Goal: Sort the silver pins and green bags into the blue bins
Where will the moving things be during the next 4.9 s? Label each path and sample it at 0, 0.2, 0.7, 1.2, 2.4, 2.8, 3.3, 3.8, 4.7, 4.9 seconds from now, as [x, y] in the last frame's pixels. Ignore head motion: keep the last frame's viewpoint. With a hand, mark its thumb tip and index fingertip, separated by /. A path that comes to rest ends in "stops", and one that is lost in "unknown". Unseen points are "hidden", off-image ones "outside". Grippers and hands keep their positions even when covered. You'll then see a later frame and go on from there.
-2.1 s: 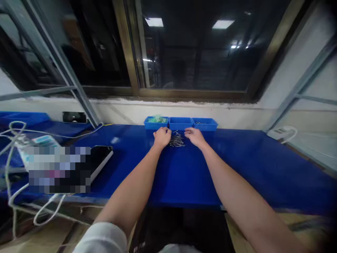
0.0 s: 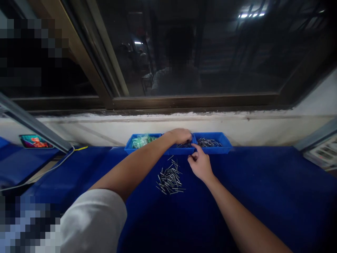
silver pin: hidden hidden hidden hidden hidden hidden [190, 131] [210, 133] hidden hidden
left hand: [186, 142]/[188, 144] [185, 141]/[185, 141] [181, 143]/[181, 142] [182, 144]/[182, 143] [181, 141]/[180, 143] [181, 141]/[180, 140] [189, 136]/[187, 139] [208, 137]/[207, 135] [172, 150]/[173, 146] [166, 165]/[167, 160]
right hand: [191, 156]/[191, 144] [191, 156]/[190, 144] [191, 157]/[189, 145] [192, 157]/[189, 145] [192, 155]/[189, 154] [192, 154]/[189, 154] [191, 154]/[189, 150] [190, 157]/[189, 145] [189, 161]/[187, 158] [187, 168]/[185, 167]

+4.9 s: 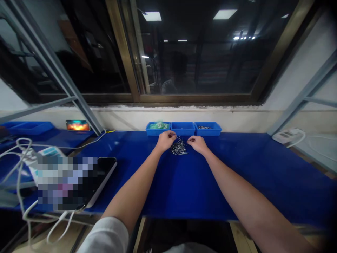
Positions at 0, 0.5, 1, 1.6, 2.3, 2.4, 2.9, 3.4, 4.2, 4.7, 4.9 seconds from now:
silver pin: hidden hidden [183, 144] [182, 143] [203, 132] hidden hidden hidden hidden hidden hidden
left hand: [175, 136]/[175, 135] [177, 145]/[176, 141] [181, 146]/[182, 143] [183, 144]/[183, 145] [167, 137]/[166, 135] [164, 137]/[162, 132] [165, 140]/[161, 130] [173, 143]/[172, 137] [183, 149]/[179, 143] [182, 146]/[181, 140] [181, 145]/[181, 146]
right hand: [188, 142]/[187, 142] [186, 145]/[185, 146] [185, 144]/[185, 146] [183, 142]/[183, 141] [203, 135]/[207, 127] [206, 135]/[210, 128] [198, 139]/[204, 129] [184, 144]/[184, 144] [185, 146]/[182, 147] [183, 144]/[180, 144] [182, 144]/[180, 144]

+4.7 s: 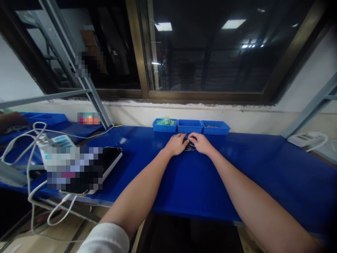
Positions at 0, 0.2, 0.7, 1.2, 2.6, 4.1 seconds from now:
left hand: [189, 140]/[188, 136] [189, 139]/[188, 141] [191, 139]/[191, 136] [179, 132]/[180, 132] [191, 142]/[190, 142] [181, 137]/[181, 136]
right hand: [190, 138]/[187, 139] [189, 138]/[188, 139] [192, 136]/[191, 137] [193, 134]/[194, 124] [192, 137]/[191, 140] [205, 133]/[210, 123]

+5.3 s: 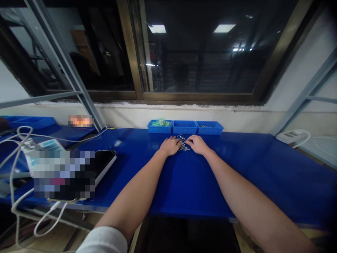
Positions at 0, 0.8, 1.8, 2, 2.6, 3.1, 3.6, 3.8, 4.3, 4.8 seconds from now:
silver pin: hidden hidden hidden hidden [183, 143] [184, 140] [184, 138] [187, 137] hidden hidden
left hand: [182, 142]/[181, 141] [183, 138]/[184, 138] [185, 145]/[182, 139] [183, 142]/[182, 139] [181, 143]/[182, 141] [184, 141]/[184, 140] [184, 140]/[184, 141] [181, 136]/[181, 135] [174, 134]/[176, 134] [181, 143]/[181, 142]
right hand: [187, 142]/[186, 143] [186, 137]/[186, 138] [187, 144]/[185, 143] [186, 144]/[185, 145] [184, 144]/[182, 143] [186, 140]/[184, 141] [186, 137]/[184, 139] [187, 136]/[188, 141] [190, 136]/[190, 128] [185, 143]/[184, 143]

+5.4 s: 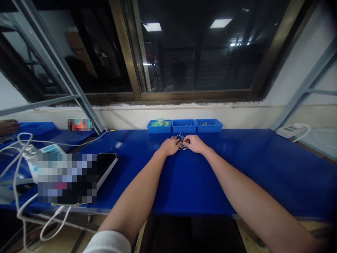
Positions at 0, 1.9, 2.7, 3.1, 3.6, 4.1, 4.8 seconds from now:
left hand: [181, 143]/[181, 141] [179, 138]/[179, 136] [188, 147]/[181, 138] [188, 147]/[181, 138] [182, 137]/[183, 138] [177, 134]/[177, 134] [187, 150]/[180, 136]
right hand: [184, 143]/[184, 144] [196, 134]/[194, 129] [187, 142]/[187, 143] [187, 140]/[187, 142] [186, 137]/[185, 137] [190, 134]/[190, 134] [188, 141]/[186, 140]

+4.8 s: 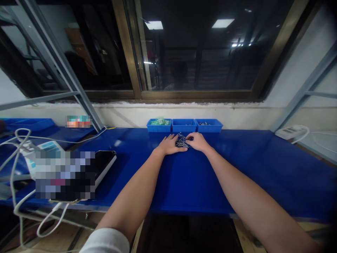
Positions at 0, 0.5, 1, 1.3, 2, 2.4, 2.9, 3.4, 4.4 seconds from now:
left hand: [186, 149]/[179, 135] [185, 146]/[180, 136] [181, 138]/[181, 138] [181, 137]/[182, 137] [175, 131]/[175, 128] [176, 135]/[175, 131] [186, 149]/[181, 137] [186, 145]/[183, 138] [178, 137]/[178, 134]
right hand: [187, 141]/[186, 139] [187, 140]/[186, 142] [185, 138]/[183, 137] [184, 138]/[183, 135] [188, 133]/[186, 128] [191, 136]/[188, 132] [186, 139]/[185, 140] [188, 137]/[186, 139] [186, 135]/[187, 139]

